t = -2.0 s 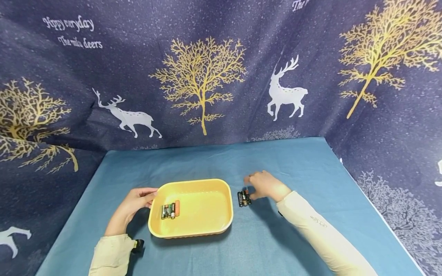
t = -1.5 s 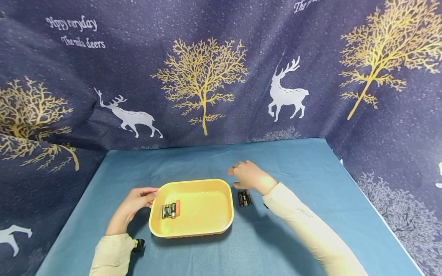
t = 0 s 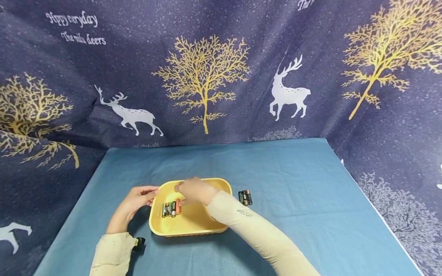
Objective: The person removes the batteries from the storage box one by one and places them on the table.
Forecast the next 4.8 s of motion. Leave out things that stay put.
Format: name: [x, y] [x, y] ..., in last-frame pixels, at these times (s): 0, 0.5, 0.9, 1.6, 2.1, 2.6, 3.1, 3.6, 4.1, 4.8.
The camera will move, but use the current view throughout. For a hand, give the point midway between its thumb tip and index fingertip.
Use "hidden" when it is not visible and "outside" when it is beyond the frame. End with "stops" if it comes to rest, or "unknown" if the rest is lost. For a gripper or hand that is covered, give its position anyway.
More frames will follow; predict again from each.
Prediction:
orange battery: [178, 206] [178, 206] [179, 207] [179, 207] [180, 207] [182, 204] [187, 199] [195, 192] [208, 184] [225, 180]
right hand: [177, 200] [179, 208] [179, 209] [178, 210] [180, 211] [182, 212] [188, 205] [193, 195] [209, 188] [224, 184]

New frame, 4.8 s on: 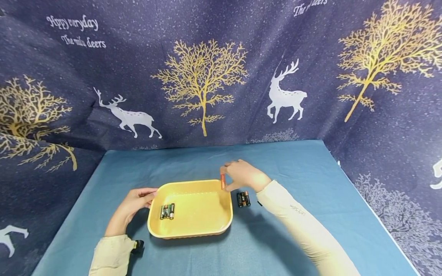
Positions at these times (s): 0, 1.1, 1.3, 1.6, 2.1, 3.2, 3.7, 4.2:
orange battery: [223, 182] [248, 191] [250, 194] stops
right hand: [223, 186] [251, 200] [253, 201] [253, 203] [253, 204] [229, 184] [208, 182] [188, 188]

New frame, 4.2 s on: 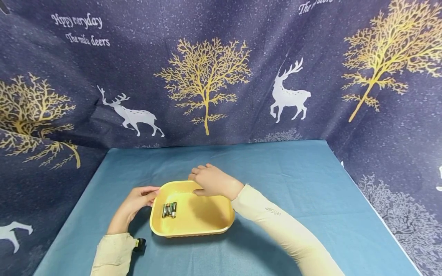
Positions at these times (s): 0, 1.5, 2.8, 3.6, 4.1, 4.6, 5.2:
black and silver battery: [174, 210] [173, 209] [177, 209] [187, 198] [200, 192] [216, 184] [234, 181]
right hand: [190, 187] [171, 215] [176, 210] [182, 198] [196, 193] [214, 188] [231, 185]

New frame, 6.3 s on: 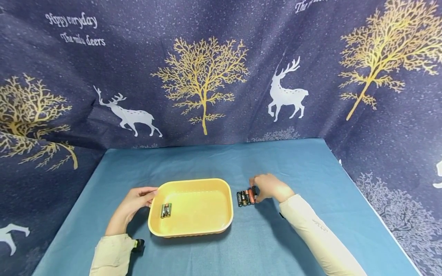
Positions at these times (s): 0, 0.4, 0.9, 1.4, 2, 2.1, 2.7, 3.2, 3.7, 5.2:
green and black battery: [169, 210] [169, 210] [169, 210] [169, 210] [169, 210] [169, 210] [169, 210] [169, 210] [170, 210] [178, 206]
right hand: [253, 196] [254, 199] [254, 198] [239, 181] [199, 181] [193, 181] [170, 192] [166, 205] [169, 214] [173, 208]

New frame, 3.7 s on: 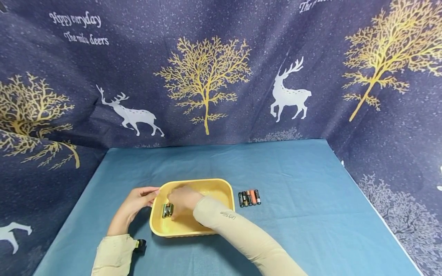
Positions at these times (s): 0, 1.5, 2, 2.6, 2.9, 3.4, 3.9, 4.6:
green and black battery: [171, 210] [179, 206] [185, 198] [199, 191] [207, 188] [221, 184] [234, 182] [248, 183]
right hand: [171, 214] [175, 208] [180, 201] [195, 194] [204, 191] [219, 188] [230, 185] [245, 186]

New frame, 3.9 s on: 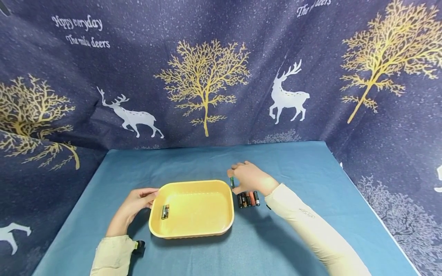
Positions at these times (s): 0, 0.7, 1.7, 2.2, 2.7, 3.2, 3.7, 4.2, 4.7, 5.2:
green and black battery: [233, 183] [247, 184] [260, 196] stops
right hand: [229, 186] [244, 187] [258, 199] [257, 199] [247, 188] [225, 183] [199, 184] [180, 190] [168, 201] [165, 213]

